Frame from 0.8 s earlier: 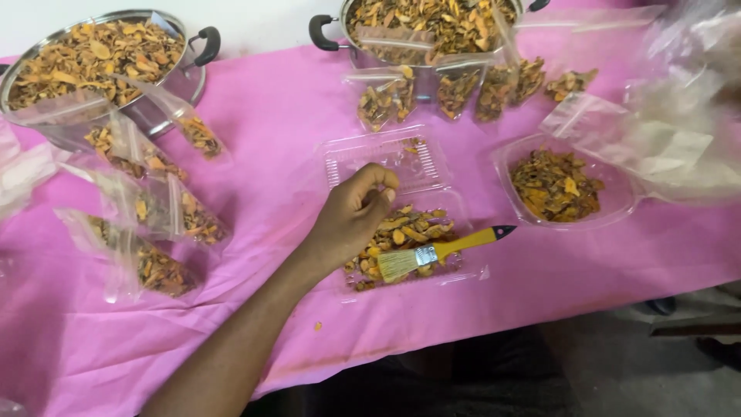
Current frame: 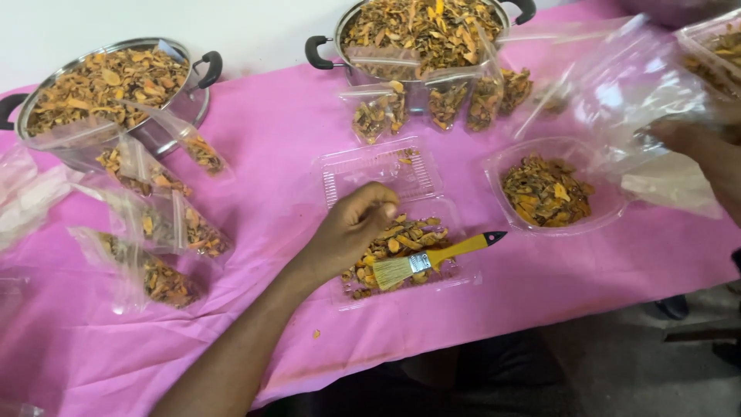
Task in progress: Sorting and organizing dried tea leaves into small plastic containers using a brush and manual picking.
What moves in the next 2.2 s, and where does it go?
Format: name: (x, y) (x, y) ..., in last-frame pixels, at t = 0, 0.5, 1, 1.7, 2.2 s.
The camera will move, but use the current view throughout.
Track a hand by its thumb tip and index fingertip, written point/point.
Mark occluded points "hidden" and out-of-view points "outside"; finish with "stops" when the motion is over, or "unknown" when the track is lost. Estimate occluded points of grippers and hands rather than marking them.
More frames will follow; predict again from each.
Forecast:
empty clear zip bag: (585, 98) (377, 181) (374, 178) (362, 165) (363, 186)
empty clear zip bag: (637, 87) (626, 93) (642, 133) hidden hidden
left hand: (395, 209)/(401, 216) (362, 172)/(376, 184) (372, 186)/(390, 175) (347, 167)/(371, 187) (385, 197)/(389, 209)
right hand: (654, 125)/(647, 134) (675, 195)/(674, 178) (621, 122)/(594, 136) (384, 170)/(380, 170) (386, 203)/(365, 171)

